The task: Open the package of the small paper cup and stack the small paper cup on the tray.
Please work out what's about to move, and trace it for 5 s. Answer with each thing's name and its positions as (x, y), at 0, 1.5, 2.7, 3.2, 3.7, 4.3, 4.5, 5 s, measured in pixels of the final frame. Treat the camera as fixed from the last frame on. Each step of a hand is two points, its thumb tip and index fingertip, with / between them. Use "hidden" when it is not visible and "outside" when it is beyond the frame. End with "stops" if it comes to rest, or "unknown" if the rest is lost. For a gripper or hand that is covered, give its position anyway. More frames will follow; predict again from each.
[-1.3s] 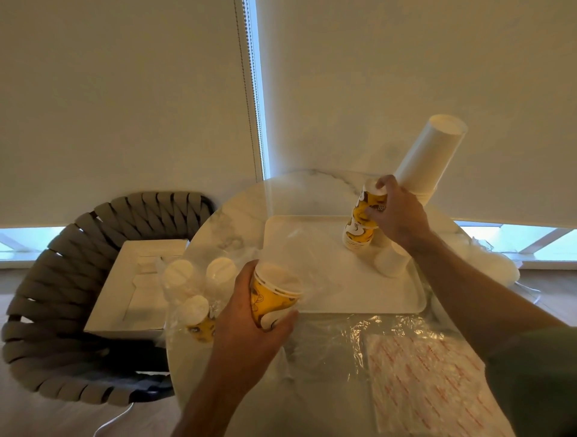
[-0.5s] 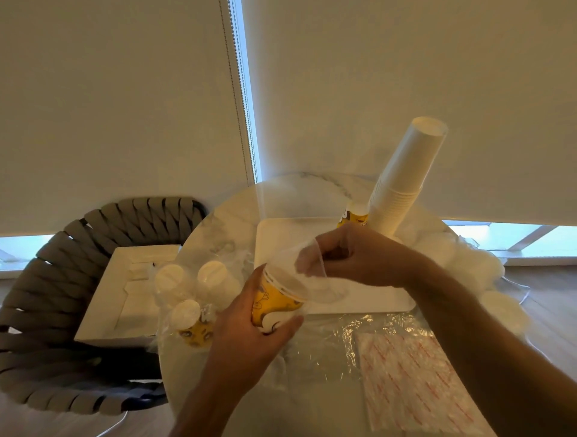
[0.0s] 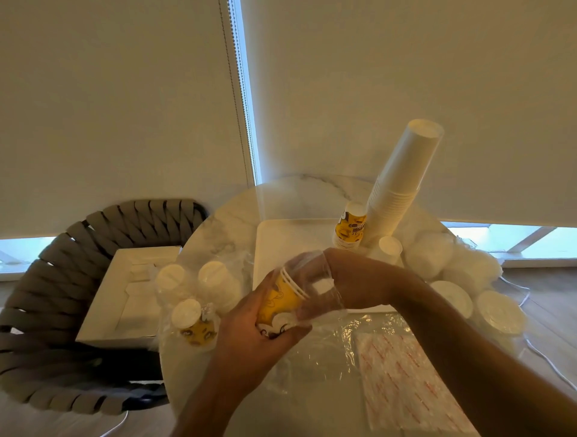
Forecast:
yellow printed paper cups: (282, 300) (321, 291) (351, 222) stops
clear plastic bag: (302, 288) (297, 300) (283, 289) (265, 275) (249, 256) (245, 270) (240, 275) (247, 271)
left hand: (307, 328)/(283, 270) (292, 297)/(289, 280) (274, 297)/(266, 276) (249, 273)/(235, 244) (245, 283)/(214, 241) (182, 248)/(162, 217) (172, 249)/(187, 240) (164, 247)/(180, 249)
right hand: (295, 312)/(286, 302) (321, 320)/(304, 270) (362, 233)/(355, 207) (300, 285)/(297, 309) (284, 277)/(290, 255) (301, 259)/(319, 252) (301, 266)/(293, 233) (330, 290)/(326, 228)

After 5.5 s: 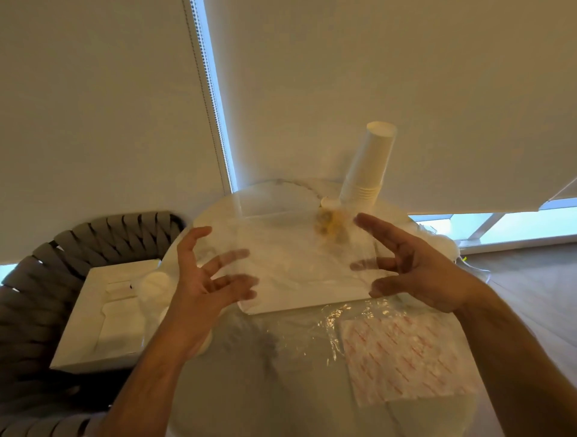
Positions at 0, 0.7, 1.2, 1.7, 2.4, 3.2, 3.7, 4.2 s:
clear plastic bag: (302, 255) (449, 276) (513, 296) (540, 311) (462, 358) (437, 361) (435, 361) (432, 358)
left hand: (251, 282)/(217, 231) (317, 278)/(321, 239) (352, 302)/(345, 245) (370, 335)/(364, 256) (381, 399)/(361, 312) (383, 402)/(361, 322) (367, 358)/(364, 329) (398, 375)/(387, 336)
right hand: (374, 291)/(360, 219) (454, 293)/(436, 222) (475, 310)/(463, 233) (501, 336)/(479, 243) (477, 383)/(452, 306) (422, 363)/(407, 340) (421, 368)/(408, 338) (415, 353)/(404, 337)

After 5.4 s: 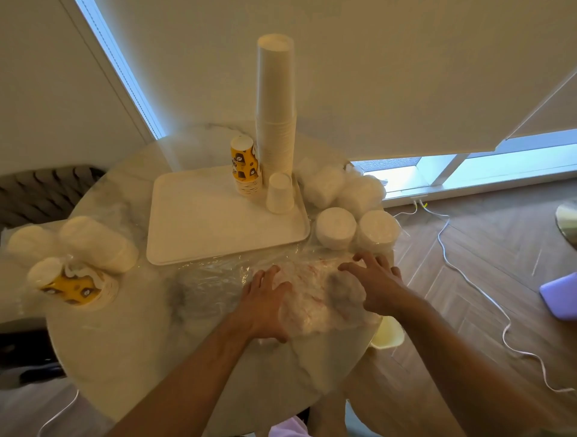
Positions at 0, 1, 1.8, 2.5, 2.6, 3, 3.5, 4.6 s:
clear plastic bag: (316, 297) (270, 290) stops
stack of small white paper cups: (99, 243) (99, 243) (95, 239) (131, 206) (142, 201) (144, 195) (165, 205) (169, 213)
clear plastic cup sleeve: (101, 241) (101, 241) (95, 237) (133, 206) (143, 202) (147, 186) (171, 201) (191, 207)
left hand: (290, 338)/(291, 282) (64, 256)/(40, 232) (62, 262)/(56, 241) (120, 219)/(96, 169) (141, 220)/(106, 158) (159, 214)/(115, 159) (186, 235)/(158, 156) (185, 245)/(150, 179)
right hand: (360, 298)/(339, 264) (75, 236)/(86, 207) (76, 240)/(92, 216) (139, 242)/(151, 194) (144, 242)/(152, 193) (144, 244)/(152, 206) (150, 235)/(145, 204) (205, 203)/(191, 203)

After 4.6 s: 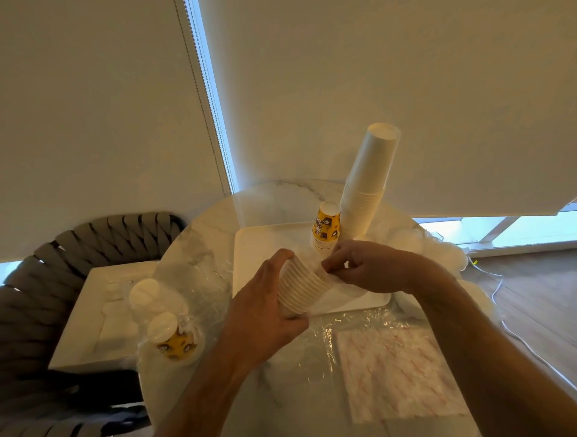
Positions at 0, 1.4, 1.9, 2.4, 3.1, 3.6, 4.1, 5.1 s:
stack of small white paper cups: (298, 285) (298, 296) (293, 290) (282, 274) (280, 280) (283, 282) (290, 284) (276, 285)
clear plastic cup sleeve: (311, 278) (318, 278) (314, 274) (302, 261) (306, 257) (308, 260) (310, 262) (296, 261)
small white paper cups: hidden hidden (320, 262) (333, 259) (377, 231) (361, 253) hidden hidden
left hand: (312, 318)/(293, 255) (311, 325)/(296, 263) (308, 321)/(287, 258) (310, 300)/(270, 242) (302, 305)/(265, 245) (305, 306)/(271, 249) (311, 307)/(282, 253) (291, 311)/(263, 251)
right hand: (327, 275)/(311, 273) (317, 286)/(311, 276) (323, 281)/(314, 263) (334, 292)/(320, 213) (367, 238)/(386, 210) (364, 258)/(367, 243) (331, 257)/(321, 258) (321, 260)/(321, 232)

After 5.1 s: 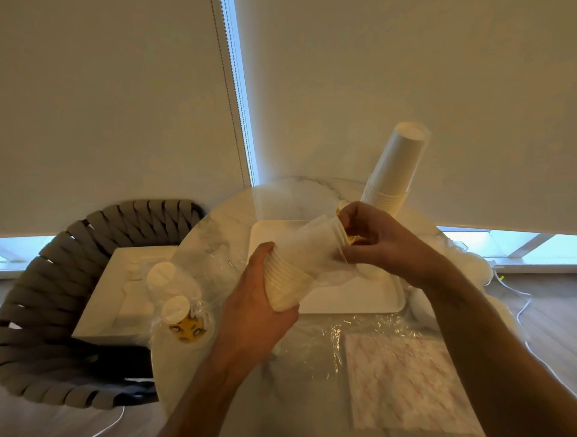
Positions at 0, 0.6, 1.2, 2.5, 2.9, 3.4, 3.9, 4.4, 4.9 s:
stack of small white paper cups: (287, 279) (278, 274) (280, 278) (296, 288) (282, 281) (289, 278) (286, 280) (287, 282) (290, 286)
clear plastic cup sleeve: (308, 258) (299, 252) (299, 256) (317, 272) (306, 258) (314, 258) (308, 261) (310, 262) (316, 267)
small white paper cups: (320, 241) (353, 262) (384, 242) (383, 244) hidden hidden hidden hidden hidden
small white paper cups: hidden hidden hidden hidden (332, 252) (367, 254) (388, 233) (379, 249) hidden
left hand: (300, 306)/(277, 244) (297, 302)/(265, 243) (299, 306)/(268, 246) (312, 314)/(298, 259) (302, 303)/(276, 248) (309, 303)/(281, 248) (305, 306)/(276, 252) (308, 307)/(279, 252) (312, 310)/(286, 262)
right hand: (334, 259)/(337, 230) (345, 275)/(346, 237) (381, 246)/(392, 229) (308, 283)/(296, 265) (342, 268)/(343, 222) (352, 266)/(365, 229) (381, 246)/(395, 219) (392, 251)/(384, 235) (319, 267)/(307, 262)

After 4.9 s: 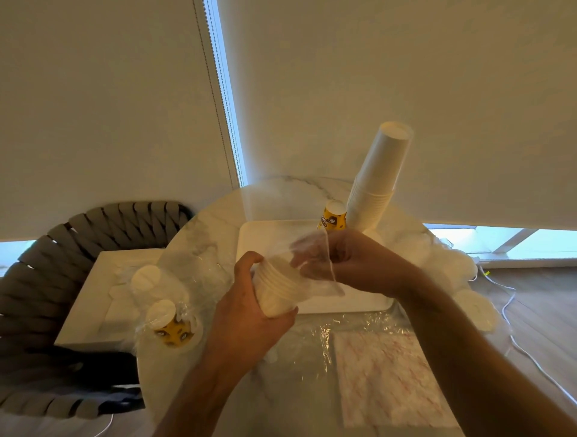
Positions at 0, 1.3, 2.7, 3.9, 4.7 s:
clear plastic cup sleeve: (302, 268) (291, 260) (286, 264) (297, 263) (313, 275)
small white paper cups: hidden (316, 259) (369, 239) hidden (370, 243)
left hand: (299, 311)/(270, 263) (294, 306)/(261, 254) (286, 315)/(255, 257) (297, 315)/(266, 263) (306, 322)/(287, 271)
right hand: (304, 268)/(293, 263) (317, 282)/(321, 240) (379, 250)/(368, 221) (330, 254)/(318, 252) (295, 291)/(287, 275)

